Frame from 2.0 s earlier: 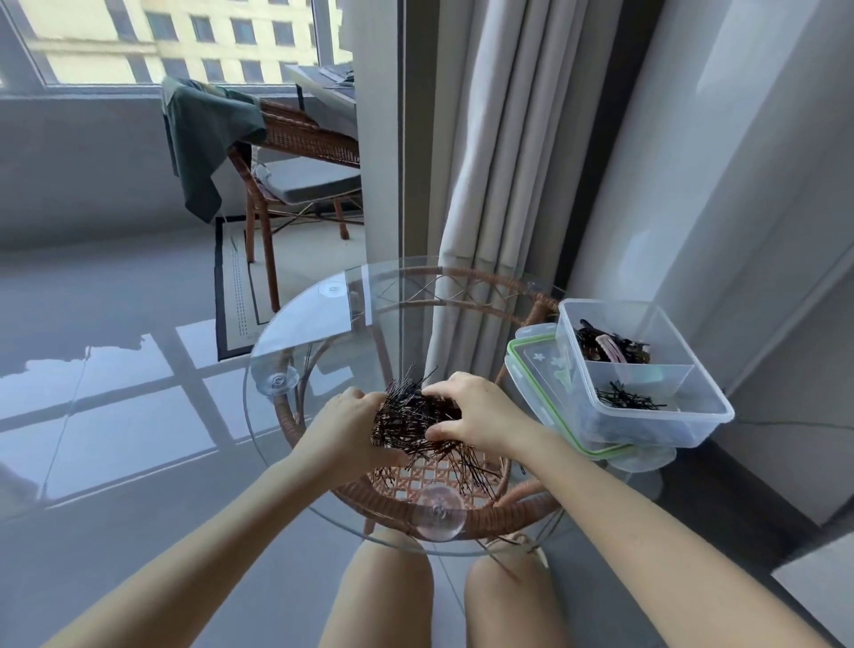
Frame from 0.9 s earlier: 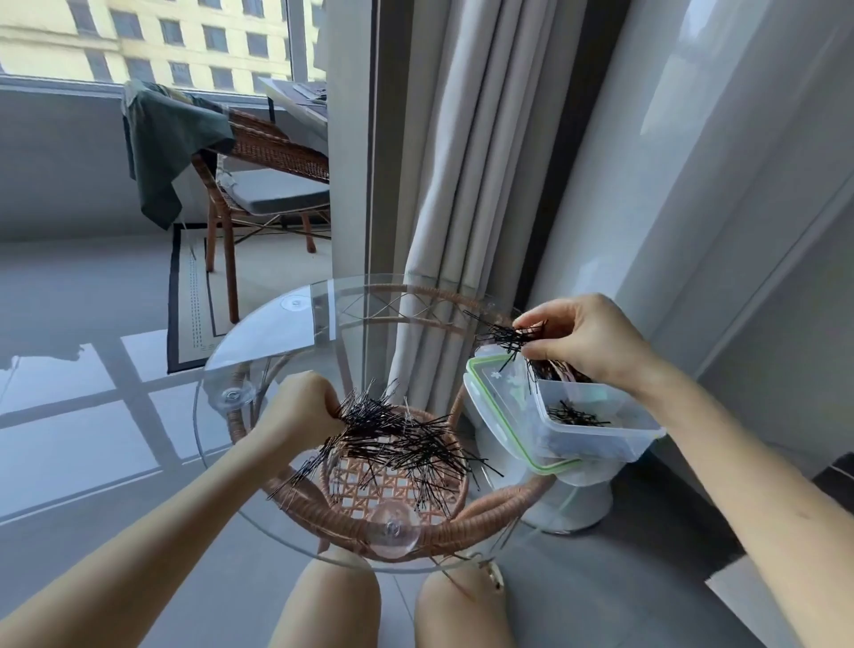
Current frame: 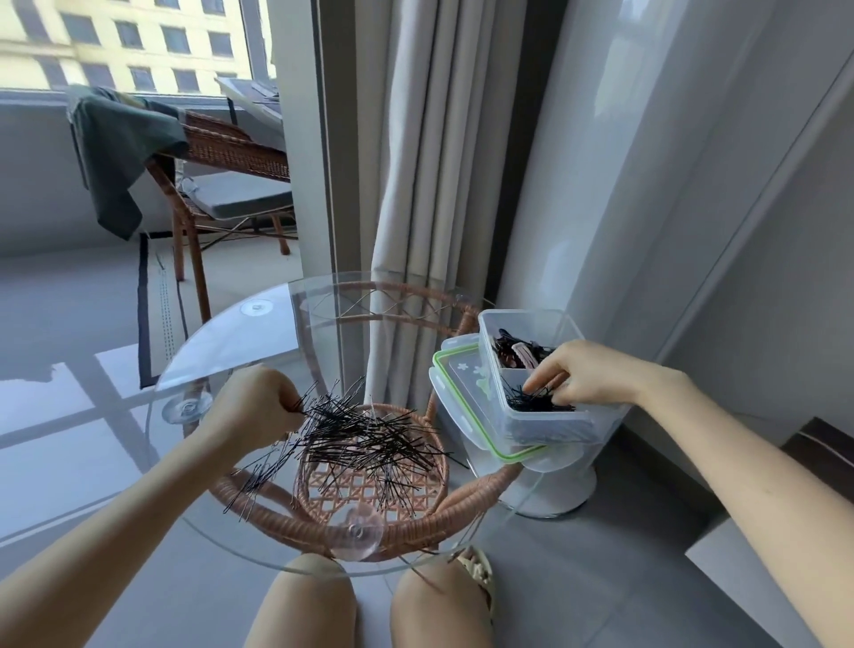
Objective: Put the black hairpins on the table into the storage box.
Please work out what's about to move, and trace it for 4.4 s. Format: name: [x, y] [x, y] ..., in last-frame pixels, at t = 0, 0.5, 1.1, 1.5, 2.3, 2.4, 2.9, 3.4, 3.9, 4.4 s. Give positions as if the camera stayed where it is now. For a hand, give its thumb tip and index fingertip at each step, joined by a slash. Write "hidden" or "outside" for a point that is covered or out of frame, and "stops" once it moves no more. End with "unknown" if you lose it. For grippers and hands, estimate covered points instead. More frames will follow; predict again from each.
pile of black hairpins: [363, 440] [363, 440] [363, 440] [363, 440] [343, 442] [343, 439] [355, 427] [341, 451] [346, 444] [364, 440]
small bunch of black hairpins: [307, 412] [381, 334] [561, 402] hidden hidden hidden hidden hidden hidden hidden
left hand: [300, 416]/[301, 421] [374, 346]/[379, 348] [544, 403]/[556, 394] [446, 345]/[450, 341] [336, 394]/[323, 371] [357, 425]/[327, 385] [363, 445]/[340, 387] [342, 489]/[322, 413] [324, 453]/[324, 430] [343, 455]/[324, 417]
right hand: [557, 398]/[522, 390] [554, 359]/[539, 350] [604, 363]/[590, 361] [490, 425]/[483, 403] [371, 418]/[383, 434] [406, 389]/[417, 415] [349, 365]/[352, 363] [355, 474]/[353, 412] [369, 427]/[371, 429] [395, 372]/[391, 362]

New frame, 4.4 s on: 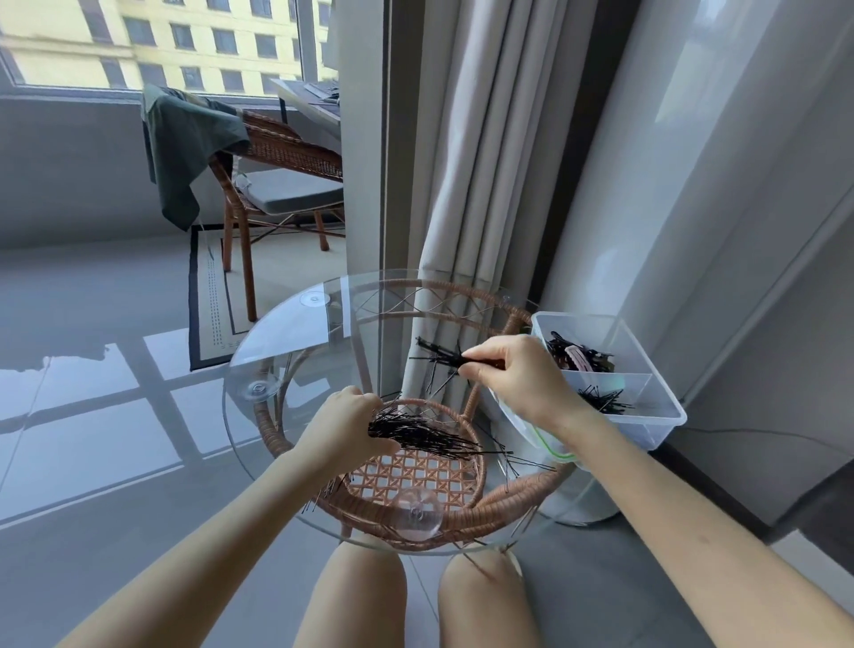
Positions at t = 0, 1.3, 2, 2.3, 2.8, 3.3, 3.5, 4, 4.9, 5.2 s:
pile of black hairpins: [420, 436] [420, 436] [420, 436] [420, 436] [420, 436] [417, 424] [421, 423] [418, 440] [401, 441] [404, 438]
small bunch of black hairpins: [447, 355] [595, 401] hidden hidden hidden hidden hidden hidden hidden hidden
small bunch of black hairpins: [382, 426] [413, 386] [614, 348] [633, 397] [621, 400] hidden hidden hidden hidden hidden
left hand: [402, 442]/[382, 406] [401, 395]/[390, 393] [608, 351]/[597, 344] [618, 400]/[603, 389] [466, 356]/[465, 353] [380, 422]/[365, 392] [404, 400]/[386, 381] [405, 376]/[413, 383] [401, 465]/[414, 409] [402, 453]/[407, 405]
right hand: [459, 366]/[455, 357] [593, 366]/[601, 379] [652, 352]/[664, 377] [656, 358]/[668, 384] [558, 413]/[542, 402] [457, 448]/[470, 411] [429, 445]/[431, 405] [421, 386]/[415, 373] [418, 443]/[417, 431] [432, 428]/[436, 430]

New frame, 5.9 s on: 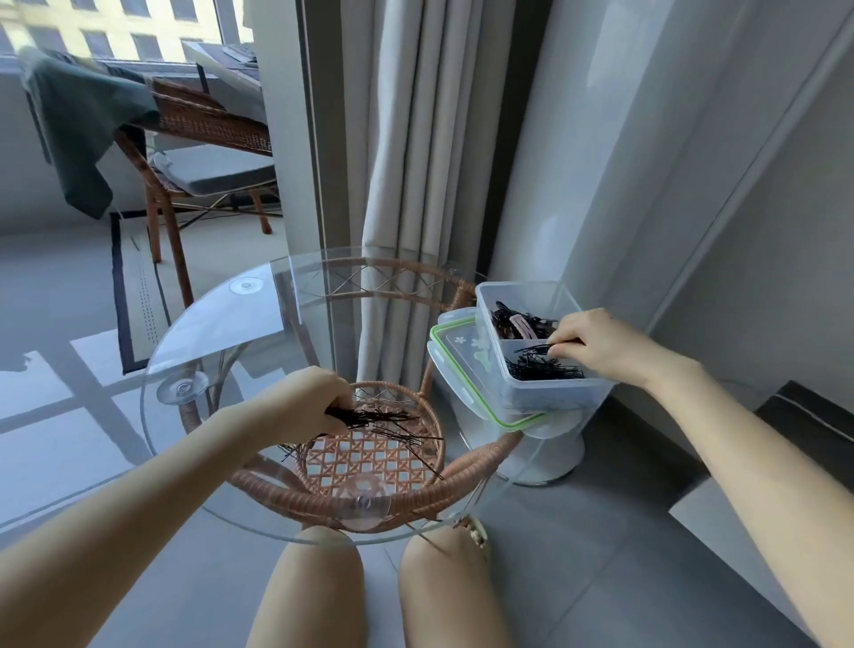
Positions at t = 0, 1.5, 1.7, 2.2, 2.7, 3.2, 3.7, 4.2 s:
pile of black hairpins: [380, 425] [380, 425] [380, 425] [380, 425] [361, 421] [354, 420] [351, 430] [335, 419]
small bunch of black hairpins: [350, 415] [570, 351] [572, 366] [551, 365] hidden hidden hidden hidden
left hand: [349, 423]/[351, 412] [561, 349]/[545, 349] [571, 369]/[547, 363] [515, 319]/[507, 323] [309, 411]/[299, 384] [335, 364]/[357, 373] [341, 448]/[326, 387] [336, 444]/[345, 401]
right hand: [546, 351]/[543, 349] [608, 327]/[600, 329] [605, 326]/[595, 329] [552, 316]/[543, 321] [414, 418]/[427, 380] [365, 391]/[351, 374] [347, 480]/[384, 409] [351, 422]/[355, 412]

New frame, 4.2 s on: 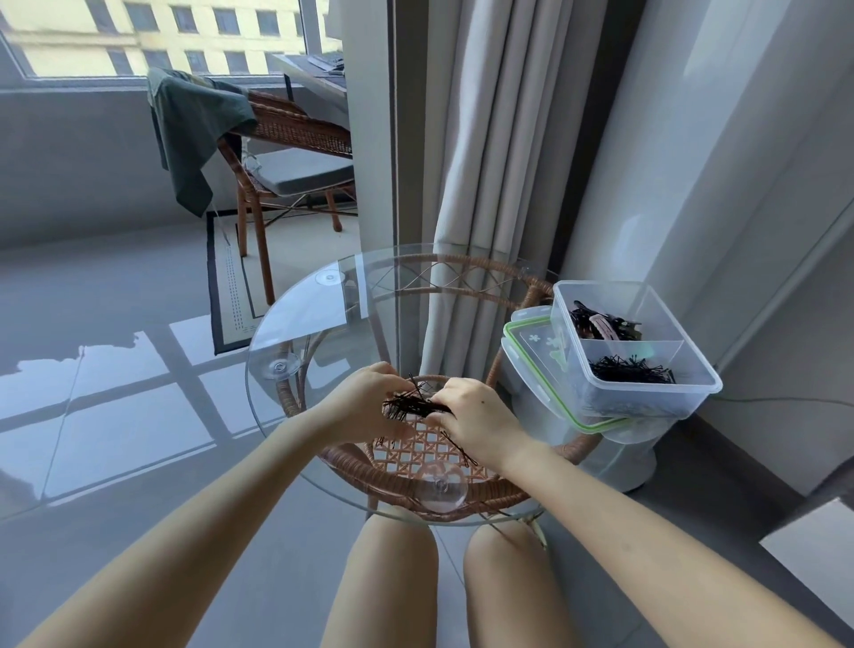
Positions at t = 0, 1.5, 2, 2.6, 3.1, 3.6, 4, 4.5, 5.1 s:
pile of black hairpins: [414, 405] [462, 409] [455, 408] [432, 350] [644, 288] [657, 361] [633, 367] stops
left hand: [413, 430]/[421, 390] [435, 401]/[439, 400] [430, 404]/[425, 399] [411, 359]/[413, 359] [607, 302]/[603, 308] [647, 349]/[633, 353] [473, 334]/[452, 337] [398, 433]/[362, 384] [381, 409]/[384, 409]
right hand: [428, 409]/[431, 401] [581, 356]/[583, 344] [455, 435]/[477, 410] [480, 379]/[485, 394] [627, 354]/[629, 363] [721, 314]/[703, 323] [523, 412]/[527, 377] [412, 404]/[402, 363] [459, 399]/[453, 399]

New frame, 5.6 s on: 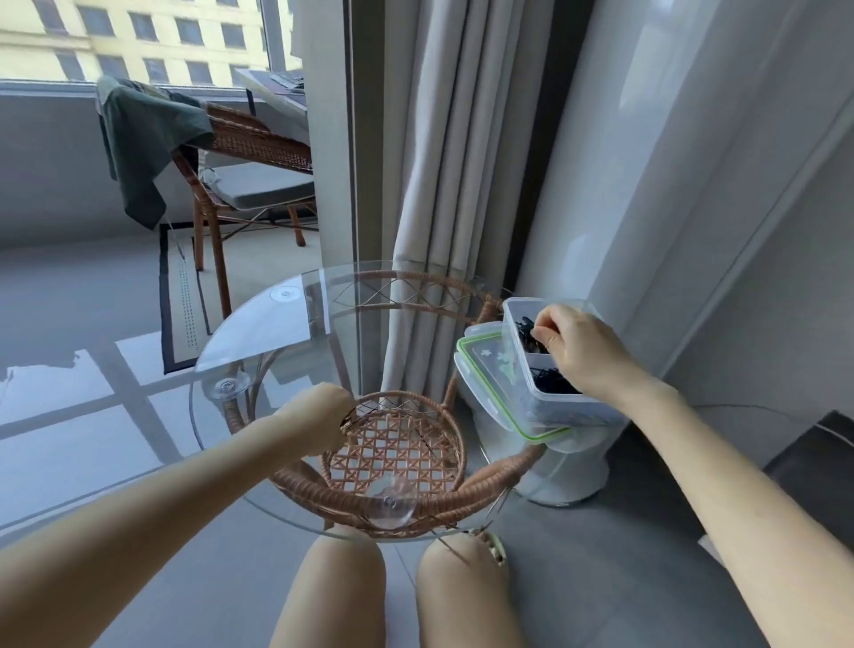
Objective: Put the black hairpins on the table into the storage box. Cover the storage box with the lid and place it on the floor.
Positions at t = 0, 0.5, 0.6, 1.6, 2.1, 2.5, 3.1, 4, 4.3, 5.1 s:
clear plastic storage box: [563, 365] [563, 365] [563, 365] [563, 365] [563, 365] [572, 363] [560, 360] [361, 402] [368, 404] [375, 415]
clear lid with green rim: [507, 382] [507, 382] [507, 382] [507, 382] [507, 382] [507, 382] [507, 382] [529, 378] [530, 379] [403, 346]
left hand: [336, 425]/[334, 424] [483, 330]/[473, 341] [538, 333]/[525, 343] [368, 408]/[365, 411] [439, 431]/[442, 429] [418, 428]/[425, 426] [404, 327]/[411, 335] [413, 377]/[412, 392] [354, 346]/[348, 327] [249, 316]/[282, 347]
right hand: [532, 326]/[538, 336] [587, 326]/[577, 334] [609, 314]/[598, 328] [549, 386]/[546, 380] [552, 405]/[552, 386] [535, 414]/[542, 388] [539, 395]/[547, 401] [498, 400]/[517, 369] [497, 415]/[522, 396] [483, 285]/[466, 311]

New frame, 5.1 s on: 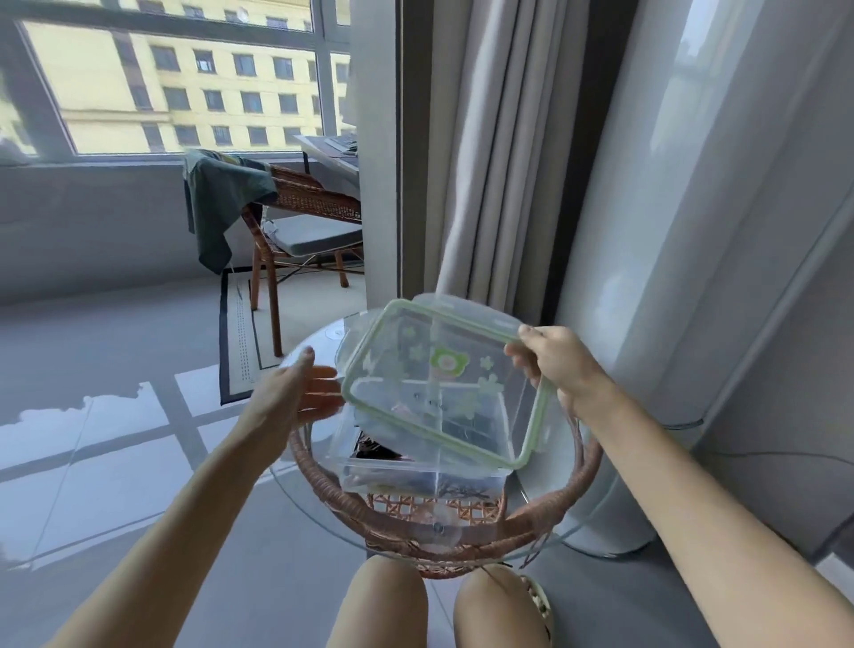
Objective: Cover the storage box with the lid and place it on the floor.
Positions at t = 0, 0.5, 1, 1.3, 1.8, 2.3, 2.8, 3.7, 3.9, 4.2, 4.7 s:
clear plastic storage box: [424, 441] [424, 441] [424, 441] [424, 441] [423, 442] [420, 438] [416, 441] [427, 445] [426, 442] [416, 438] [255, 472]
clear lid with green rim: [447, 381] [424, 418] [426, 423] [426, 422] [426, 422] [422, 422] [421, 427] [428, 429] [427, 426] [417, 421] [261, 455]
left hand: [318, 352]/[344, 379] [343, 410]/[340, 417] [343, 422]/[339, 426] [345, 418]/[338, 420] [342, 412]/[329, 441] [352, 400]/[334, 449] [359, 375]/[345, 415] [371, 414]/[373, 462] [373, 409]/[386, 451] [361, 396]/[370, 447] [221, 509]/[213, 500]
right hand: [521, 326]/[506, 349] [472, 362]/[488, 387] [471, 362]/[487, 370] [489, 389]/[508, 372] [487, 411]/[517, 453] [486, 413]/[492, 454] [479, 439]/[498, 484] [459, 399]/[495, 423] [462, 402]/[488, 432] [444, 433]/[476, 449] [291, 483]/[304, 505]

